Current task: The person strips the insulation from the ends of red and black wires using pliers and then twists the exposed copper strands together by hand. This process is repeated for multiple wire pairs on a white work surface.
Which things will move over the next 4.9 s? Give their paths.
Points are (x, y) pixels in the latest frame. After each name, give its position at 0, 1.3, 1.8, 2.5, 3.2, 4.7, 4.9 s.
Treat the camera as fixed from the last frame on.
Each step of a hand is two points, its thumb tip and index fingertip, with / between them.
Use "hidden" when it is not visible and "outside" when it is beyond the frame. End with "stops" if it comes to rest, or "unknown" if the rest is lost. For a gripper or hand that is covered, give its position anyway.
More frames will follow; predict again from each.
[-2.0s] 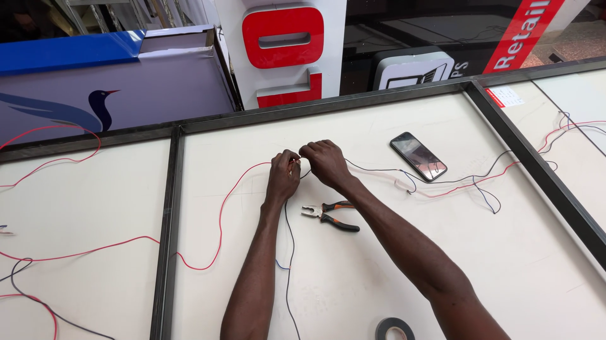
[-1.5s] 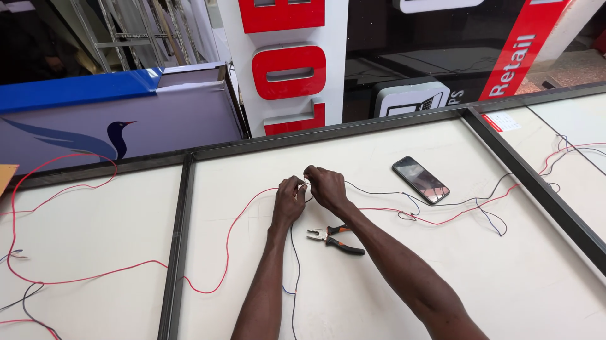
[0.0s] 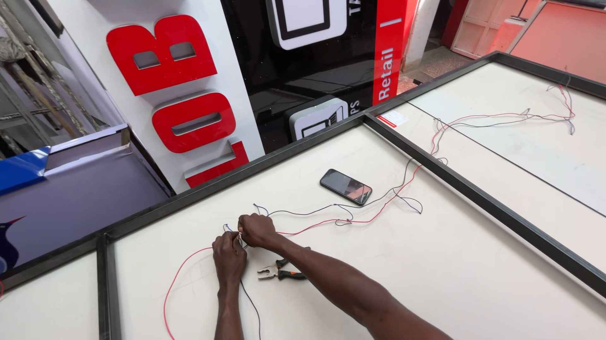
right hand: (243, 230)/(243, 232) (242, 236)/(238, 228) (245, 235)/(234, 232) (237, 243)/(236, 238) (243, 232)/(246, 236) (236, 225)/(236, 220) (240, 235)/(235, 229)

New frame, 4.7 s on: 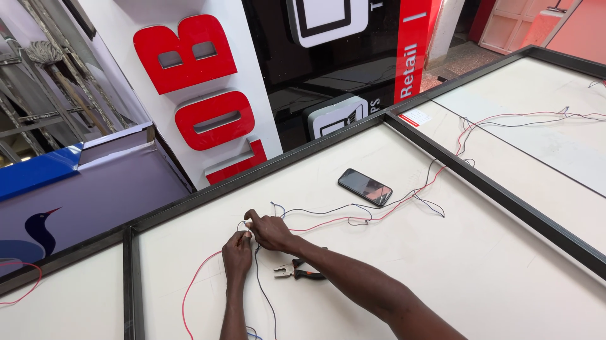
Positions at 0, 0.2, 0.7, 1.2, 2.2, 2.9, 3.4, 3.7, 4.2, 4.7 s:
right hand: (249, 224)/(249, 219) (253, 234)/(248, 228) (260, 236)/(257, 235) (263, 238)/(250, 225) (259, 218)/(262, 214) (259, 234)/(264, 235) (263, 238)/(258, 235) (255, 234)/(261, 239) (258, 235)/(255, 235) (264, 237)/(258, 233)

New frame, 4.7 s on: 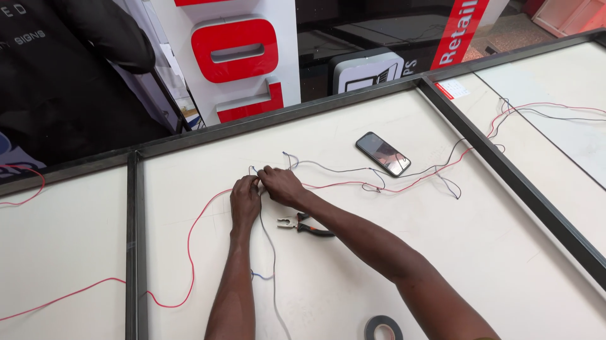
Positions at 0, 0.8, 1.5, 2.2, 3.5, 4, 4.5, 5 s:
long red wire: (259, 182) (259, 181) (257, 181) (234, 253) (234, 282) (237, 238) (224, 248) (226, 259)
black and orange handled pliers: (301, 225) (301, 225) (301, 225) (299, 215) (299, 306) stops
left hand: (252, 181)/(259, 181) (253, 179)/(259, 181) (253, 181)/(252, 175) (231, 269)/(232, 253) (233, 297)/(235, 279) (242, 252)/(244, 243) (228, 249)/(235, 257) (221, 264)/(228, 261)
right hand: (270, 184)/(264, 179) (262, 179)/(262, 178) (258, 179)/(261, 183) (279, 200)/(276, 184) (290, 307)/(285, 288) (290, 315)/(286, 296) stops

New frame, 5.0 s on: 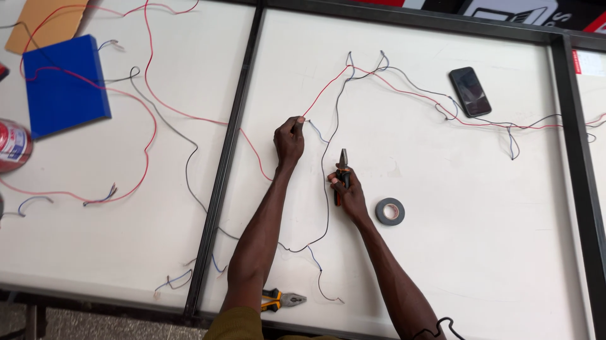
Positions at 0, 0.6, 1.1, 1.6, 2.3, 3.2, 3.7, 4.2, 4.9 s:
long red wire: (304, 116) (302, 138) (312, 135) (304, 141) (312, 128) (308, 122) (313, 132) (318, 130) (321, 136)
black and orange handled pliers: (342, 177) (343, 170) (327, 144) (324, 133) (321, 134) (344, 152) (343, 177) stops
left hand: (300, 117)/(304, 119) (301, 147)/(305, 145) (306, 141)/(313, 133) (300, 143)/(313, 142) (296, 122)/(301, 121) (306, 124)/(309, 125) (313, 134)/(313, 134) (315, 132)/(317, 132) (320, 137)/(319, 137)
right hand: (333, 177)/(335, 164) (341, 174)/(338, 162) (324, 153)/(321, 148) (323, 149)/(322, 139) (317, 143)/(313, 132) (344, 169)/(340, 144) (327, 131)/(328, 130) (324, 129)/(322, 129) (323, 128)/(323, 130)

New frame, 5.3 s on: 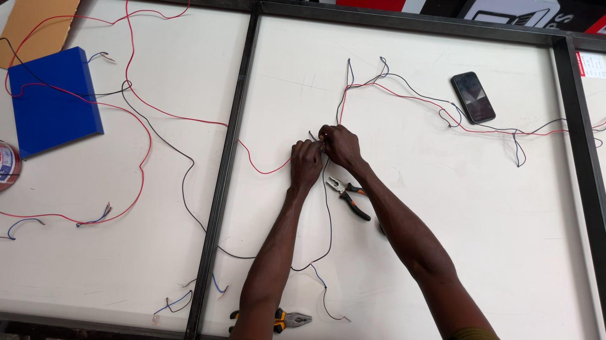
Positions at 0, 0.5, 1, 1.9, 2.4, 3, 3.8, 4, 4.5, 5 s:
right hand: (326, 145)/(324, 139) (359, 132)/(355, 127) (318, 147)/(323, 124) (322, 138)/(327, 128) (321, 141)/(319, 134) (326, 135)/(325, 138) (328, 139)/(324, 135) (333, 133)/(335, 130) (320, 146)/(321, 140) (326, 145)/(328, 144)

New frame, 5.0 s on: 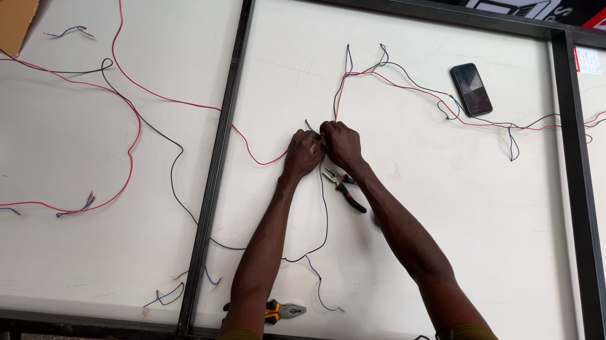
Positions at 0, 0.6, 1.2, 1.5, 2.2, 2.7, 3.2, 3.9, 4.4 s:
left hand: (319, 141)/(322, 140) (314, 128)/(314, 135) (314, 132)/(320, 133) (312, 129)/(317, 129) (314, 132)/(317, 130) (314, 132)/(317, 133) (311, 134)/(317, 132) (315, 130)/(319, 125) (313, 125)/(317, 128)
right hand: (323, 137)/(325, 135) (320, 130)/(317, 121) (327, 139)/(322, 136) (319, 135)/(319, 134) (325, 120)/(319, 117) (320, 128)/(317, 126) (322, 124)/(320, 121) (326, 131)/(323, 128) (322, 132)/(321, 129)

